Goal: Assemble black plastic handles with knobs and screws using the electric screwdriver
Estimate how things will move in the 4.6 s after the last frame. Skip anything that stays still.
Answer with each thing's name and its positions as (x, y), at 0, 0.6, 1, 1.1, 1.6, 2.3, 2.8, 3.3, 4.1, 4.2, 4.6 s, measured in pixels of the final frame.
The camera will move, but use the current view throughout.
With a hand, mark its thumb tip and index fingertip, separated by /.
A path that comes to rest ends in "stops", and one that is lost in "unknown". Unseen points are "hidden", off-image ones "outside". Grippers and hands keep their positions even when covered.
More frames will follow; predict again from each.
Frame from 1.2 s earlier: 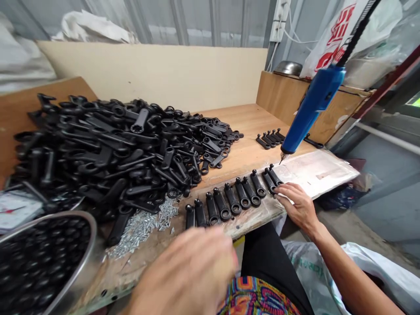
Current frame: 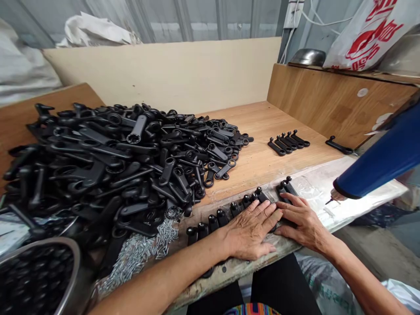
blue electric screwdriver: (384, 157) (384, 157) (384, 157) (384, 157) (384, 157) (384, 157) (338, 107) (346, 128) (338, 127) (338, 127) (340, 139)
black plastic handle with knob: (283, 196) (287, 200) (280, 201) (276, 201) (277, 204) (272, 195) hidden hidden hidden hidden hidden
black plastic handle with knob: (291, 190) (294, 192) (285, 193) (280, 193) (280, 195) (279, 193) stops
left hand: (275, 252)/(280, 213) (276, 254)/(283, 221) (277, 258)/(283, 224) (277, 259)/(284, 226) (276, 266)/(284, 226) (299, 254)/(297, 209) (300, 255)/(299, 211) (300, 256)/(299, 211) (300, 253)/(298, 211) (300, 251)/(298, 210) (297, 255)/(299, 211)
right hand: (277, 228)/(274, 217) (293, 222)/(290, 209) (289, 218)/(284, 203) (287, 218)/(281, 203) (291, 220)/(284, 200) (389, 182)/(411, 140) (288, 154)/(294, 131) (305, 148)/(302, 130) (282, 156)/(289, 132) (278, 157)/(285, 134) (276, 165)/(288, 138)

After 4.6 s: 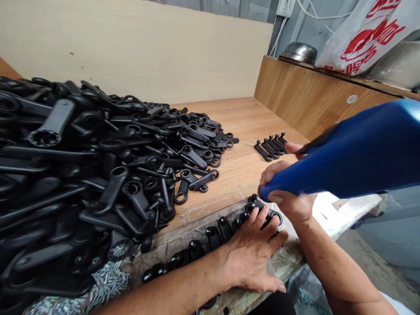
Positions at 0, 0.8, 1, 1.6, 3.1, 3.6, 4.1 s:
blue electric screwdriver: (348, 157) (352, 159) (352, 160) (336, 160) (333, 163) (349, 168) (336, 152)
right hand: (270, 191)/(286, 152) (300, 199)/(299, 162) (290, 199)/(290, 162) (255, 208)/(266, 175) (251, 219)/(259, 203) (277, 222)/(284, 171) (260, 210)/(266, 165)

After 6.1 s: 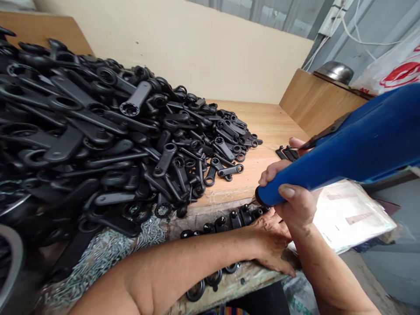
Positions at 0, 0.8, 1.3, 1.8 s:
blue electric screwdriver: (348, 149) (346, 154) (332, 154) (310, 146)
right hand: (283, 186)/(288, 155) (280, 188)/(279, 169) (269, 190)/(273, 176) (247, 194)/(256, 187)

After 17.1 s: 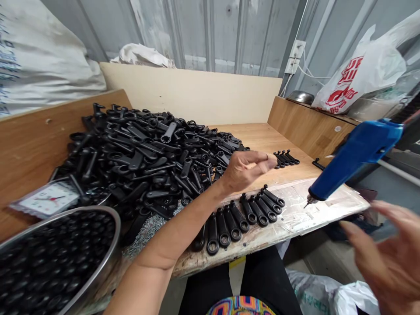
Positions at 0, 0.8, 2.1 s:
black plastic handle with knob: (198, 238) (200, 234) (200, 226)
black plastic handle with knob: (240, 218) (240, 218) (239, 209)
left hand: (274, 165)/(276, 166) (225, 220)/(221, 204) (230, 204)/(224, 204)
right hand: (335, 220)/(382, 204) (247, 204)/(245, 185) (233, 197)/(234, 197)

